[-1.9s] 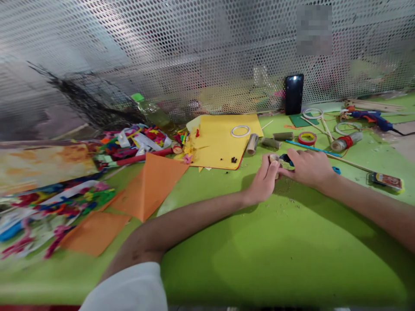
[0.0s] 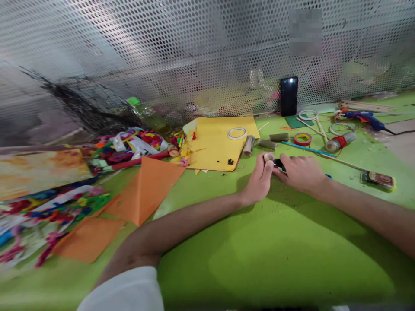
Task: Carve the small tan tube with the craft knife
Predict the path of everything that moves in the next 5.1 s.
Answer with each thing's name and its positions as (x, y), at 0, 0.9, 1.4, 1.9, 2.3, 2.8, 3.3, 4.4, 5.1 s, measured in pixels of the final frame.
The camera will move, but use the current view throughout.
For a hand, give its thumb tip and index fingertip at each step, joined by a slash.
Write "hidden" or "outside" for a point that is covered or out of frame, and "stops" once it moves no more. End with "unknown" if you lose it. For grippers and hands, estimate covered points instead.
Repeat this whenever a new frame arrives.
small tan tube: (268, 159) (270, 161) (268, 169) (268, 169) (269, 167) (270, 164) (268, 162) stops
left hand: (272, 159)/(273, 158) (274, 161)/(277, 164) (264, 161)/(274, 168) (265, 161)/(274, 166) (267, 161)/(275, 164) stops
right hand: (271, 167)/(284, 163) (272, 166)/(289, 157) (267, 175)/(285, 161) (268, 172)/(286, 162) (268, 172)/(286, 161) (268, 172)/(285, 162) (270, 169)/(284, 163) stops

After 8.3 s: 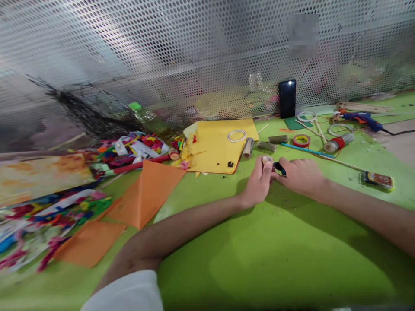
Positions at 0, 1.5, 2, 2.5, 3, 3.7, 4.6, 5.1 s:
right hand: (270, 171)/(283, 167) (270, 171)/(284, 166) (270, 170)/(283, 167) (269, 171)/(285, 165) (266, 179)/(284, 164) (268, 174)/(284, 165) (269, 169)/(283, 167) (269, 169)/(282, 167)

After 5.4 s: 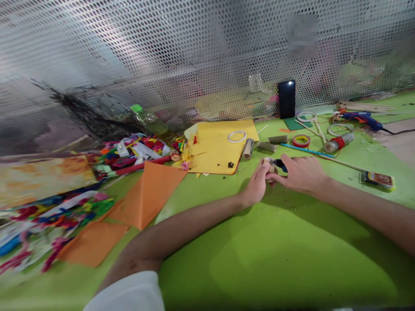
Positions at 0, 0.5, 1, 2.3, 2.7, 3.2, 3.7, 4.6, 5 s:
left hand: (268, 161)/(273, 172) (271, 161)/(274, 168) (270, 161)/(273, 167) (277, 166)/(279, 171) (274, 163)/(276, 169) stops

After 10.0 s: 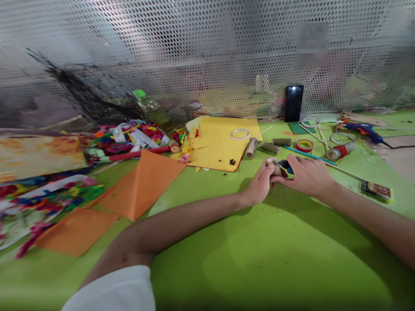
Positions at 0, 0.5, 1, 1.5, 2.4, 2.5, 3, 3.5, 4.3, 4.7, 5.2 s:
blue and black craft knife: (286, 166) (285, 166) (283, 167) (284, 168) (284, 168) (284, 169) (284, 169) (284, 169) (292, 171) (293, 173) (294, 176)
left hand: (273, 164)/(279, 168) (276, 164)/(280, 166) (273, 164)/(277, 164) (272, 163)/(277, 168) (276, 165)/(280, 165) (277, 165)/(279, 165) (277, 165)/(279, 166) (273, 163)/(278, 165) (277, 176)/(279, 167) (278, 178)/(281, 169) (276, 180)/(283, 171)
right hand: (273, 175)/(289, 165) (274, 173)/(288, 168) (273, 170)/(286, 169) (271, 174)/(285, 170) (277, 173)/(286, 170) (277, 172)/(286, 171) (273, 172)/(284, 174) (274, 175)/(284, 172) (284, 178)/(296, 182) (287, 177)/(295, 184) (288, 182)/(297, 187)

